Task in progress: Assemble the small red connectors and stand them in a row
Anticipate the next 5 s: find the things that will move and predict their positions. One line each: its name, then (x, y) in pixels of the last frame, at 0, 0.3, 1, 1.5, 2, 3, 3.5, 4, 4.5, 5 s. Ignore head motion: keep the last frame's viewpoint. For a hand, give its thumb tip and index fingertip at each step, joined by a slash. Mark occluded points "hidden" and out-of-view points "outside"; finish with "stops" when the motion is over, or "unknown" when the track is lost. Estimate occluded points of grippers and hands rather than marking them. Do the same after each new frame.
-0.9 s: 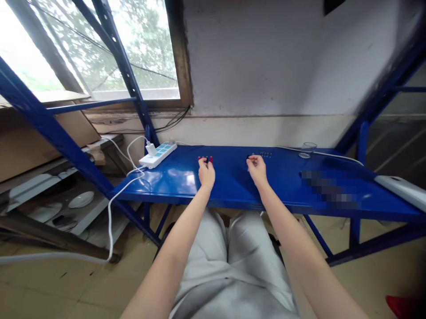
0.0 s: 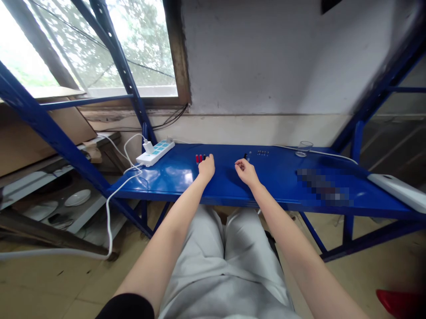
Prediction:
small red connector: (219, 163) (222, 164) (226, 167) (227, 166) (224, 166) (220, 162) (229, 169) (229, 169) (229, 170) (239, 164)
left hand: (212, 160)/(212, 157) (222, 160)/(221, 161) (225, 165)/(226, 163) (225, 165)/(226, 163) (223, 164)/(224, 163) (218, 160)/(218, 161) (228, 167)/(227, 167) (227, 167)/(227, 167) (222, 163)/(221, 165) (221, 165)/(221, 167)
right hand: (236, 166)/(235, 165) (236, 166)/(235, 165) (235, 163)/(234, 170) (233, 166)/(232, 172) (231, 167)/(231, 164) (234, 166)/(232, 165) (230, 168)/(228, 168) (229, 171)/(227, 171) (228, 173)/(227, 172) (238, 165)/(239, 165)

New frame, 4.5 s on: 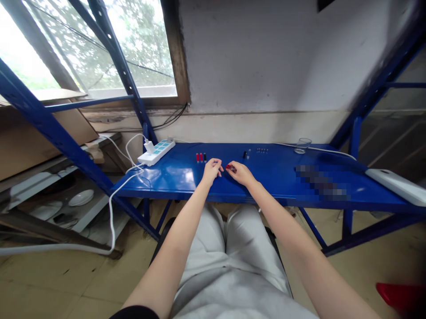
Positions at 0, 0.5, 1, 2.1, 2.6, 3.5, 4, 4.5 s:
small red connector: (229, 167) (239, 161) (247, 158) stops
right hand: (228, 170)/(227, 169) (238, 162)/(238, 163) (246, 160)/(248, 161) (244, 158)/(245, 157) (244, 159)/(245, 158) (247, 160)/(249, 161) (247, 162)/(250, 160) (235, 157)/(234, 158)

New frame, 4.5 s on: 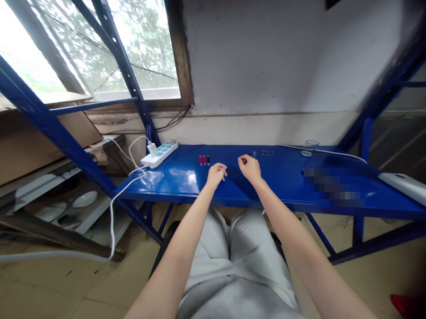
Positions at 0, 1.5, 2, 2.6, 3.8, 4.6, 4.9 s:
small black connector: (208, 159) hidden (222, 165) stops
right hand: (240, 159)/(238, 161) (235, 169)/(234, 172) (234, 167)/(233, 166) (234, 167)/(233, 169) (234, 166)/(232, 168) (233, 167)/(232, 166) (234, 166)/(234, 168)

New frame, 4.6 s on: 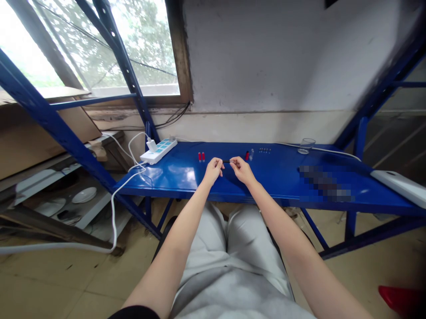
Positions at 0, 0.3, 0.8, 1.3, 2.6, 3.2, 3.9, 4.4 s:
left hand: (222, 160)/(222, 163) (224, 161)/(223, 160) (222, 161)/(223, 161) (221, 159)/(221, 165) (220, 158)/(220, 167) (215, 158)/(217, 169) stops

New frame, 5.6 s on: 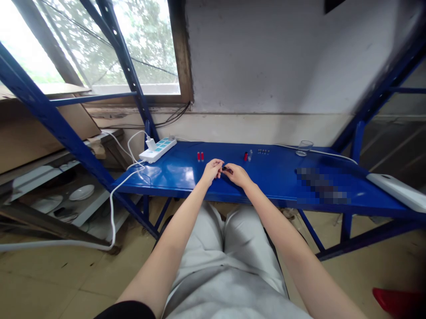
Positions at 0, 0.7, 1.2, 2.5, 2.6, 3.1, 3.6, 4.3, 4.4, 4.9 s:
small black connector: (226, 169) (244, 161) stops
left hand: (223, 162)/(223, 163) (219, 162)/(222, 166) (219, 162)/(222, 167) (220, 162)/(222, 167) (220, 162)/(222, 167) (220, 162)/(222, 167) (219, 163)/(222, 167) (219, 163)/(222, 167) (220, 163)/(222, 167) (211, 161)/(212, 159)
right hand: (224, 171)/(223, 172) (241, 163)/(242, 165) (246, 163)/(247, 165) (249, 164)/(249, 163) (250, 165)/(250, 163) (249, 162)/(251, 163) (248, 163)/(251, 163) (237, 157)/(238, 160) (234, 154)/(232, 155) (229, 163)/(227, 165)

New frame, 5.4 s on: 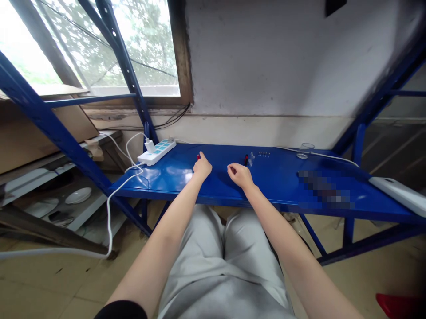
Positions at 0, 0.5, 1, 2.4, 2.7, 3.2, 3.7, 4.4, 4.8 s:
small red connector: (208, 160) (215, 161) (221, 162) (225, 165) (226, 167) (222, 165) (226, 168) (225, 167) (248, 163)
left hand: (208, 163)/(200, 152) (211, 160)/(211, 161) (221, 158)/(222, 162) (223, 163)/(223, 164) (224, 164)/(224, 165) (222, 163)/(222, 164) (224, 165)/(224, 168) (223, 164)/(222, 166) (224, 167)/(225, 169)
right hand: (229, 168)/(227, 170) (230, 168)/(227, 170) (230, 166)/(227, 168) (230, 166)/(229, 164) (229, 167)/(226, 166) (232, 164)/(230, 163) (227, 169)/(226, 168) (226, 171)/(226, 170) (246, 167)/(247, 167)

